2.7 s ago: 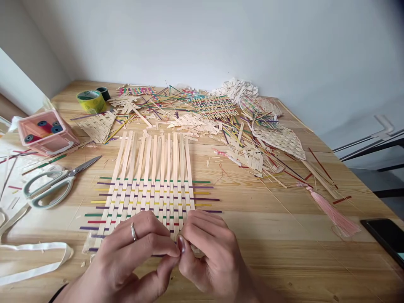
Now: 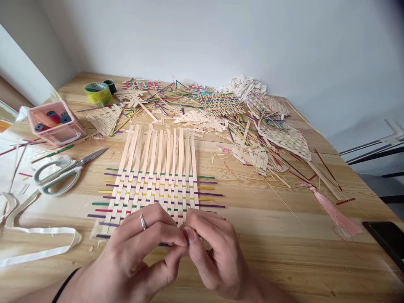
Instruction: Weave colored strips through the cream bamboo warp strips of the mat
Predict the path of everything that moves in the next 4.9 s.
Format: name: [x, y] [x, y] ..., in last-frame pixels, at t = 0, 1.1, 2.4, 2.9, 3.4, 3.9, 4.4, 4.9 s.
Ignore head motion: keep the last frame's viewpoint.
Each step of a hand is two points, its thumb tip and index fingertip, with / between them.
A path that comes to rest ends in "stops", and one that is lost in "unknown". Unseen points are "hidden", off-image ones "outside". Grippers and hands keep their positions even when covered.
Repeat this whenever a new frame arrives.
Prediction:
left hand: [176, 243]/[185, 250] [170, 241]/[179, 244] [171, 233]/[188, 239] [153, 215]/[151, 220] [152, 227]/[150, 221] [169, 224]/[168, 214] [171, 221]/[171, 220] [174, 221]/[173, 224]
right hand: [186, 232]/[194, 254] [184, 232]/[190, 254] [191, 213]/[189, 240] [187, 215]/[185, 226] [184, 219]/[183, 226] [183, 221]/[179, 227] [185, 220]/[179, 229] [187, 222]/[183, 233]

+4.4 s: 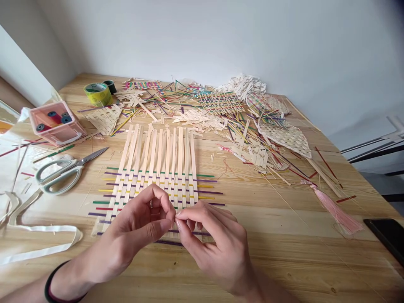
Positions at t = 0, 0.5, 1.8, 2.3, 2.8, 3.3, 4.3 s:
left hand: [170, 218]/[170, 216] [173, 217]/[172, 220] [176, 220]/[174, 223] [169, 212]/[165, 212] [170, 224]/[166, 215] [171, 221]/[170, 218] [155, 221]/[157, 204]
right hand: [184, 216]/[178, 226] [186, 218]/[182, 229] [187, 221]/[184, 230] [177, 235]/[174, 248] [186, 222]/[183, 235] [186, 222]/[182, 233] [183, 230]/[181, 239]

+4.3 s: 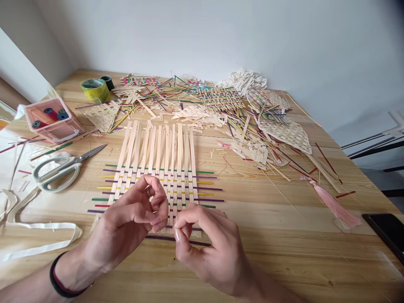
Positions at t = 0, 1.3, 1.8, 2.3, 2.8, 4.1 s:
left hand: [154, 217]/[156, 201] [170, 212]/[159, 217] [172, 211]/[162, 219] [173, 210]/[165, 220] [174, 220]/[165, 228] [163, 210]/[170, 214]
right hand: [182, 226]/[180, 235] [203, 189]/[210, 207] [204, 189]/[210, 207] [205, 188]/[212, 208] [205, 188]/[211, 207] [195, 188]/[196, 185]

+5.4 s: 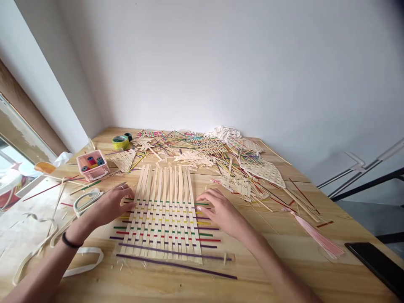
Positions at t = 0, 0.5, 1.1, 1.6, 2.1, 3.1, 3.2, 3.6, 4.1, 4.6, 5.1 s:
left hand: [135, 203]/[133, 200] [133, 201]/[133, 203] [132, 202]/[132, 207] [135, 199]/[133, 201] [134, 194]/[127, 198] [132, 190]/[124, 199] unknown
right hand: [200, 207]/[198, 205] [201, 209]/[196, 205] [200, 209]/[196, 207] [200, 208]/[196, 206] [205, 199]/[209, 192] [200, 208]/[200, 197] [200, 208]/[200, 197] [205, 209]/[201, 197] [204, 207]/[200, 199] stops

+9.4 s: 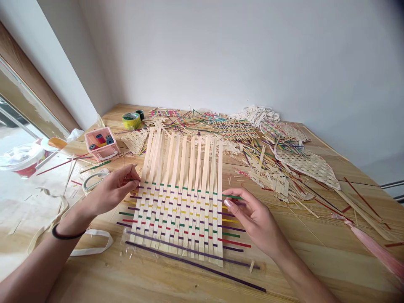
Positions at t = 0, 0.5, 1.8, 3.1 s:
right hand: [225, 200]/[222, 197] [227, 198]/[222, 196] [229, 196]/[223, 195] [214, 140]/[211, 142]

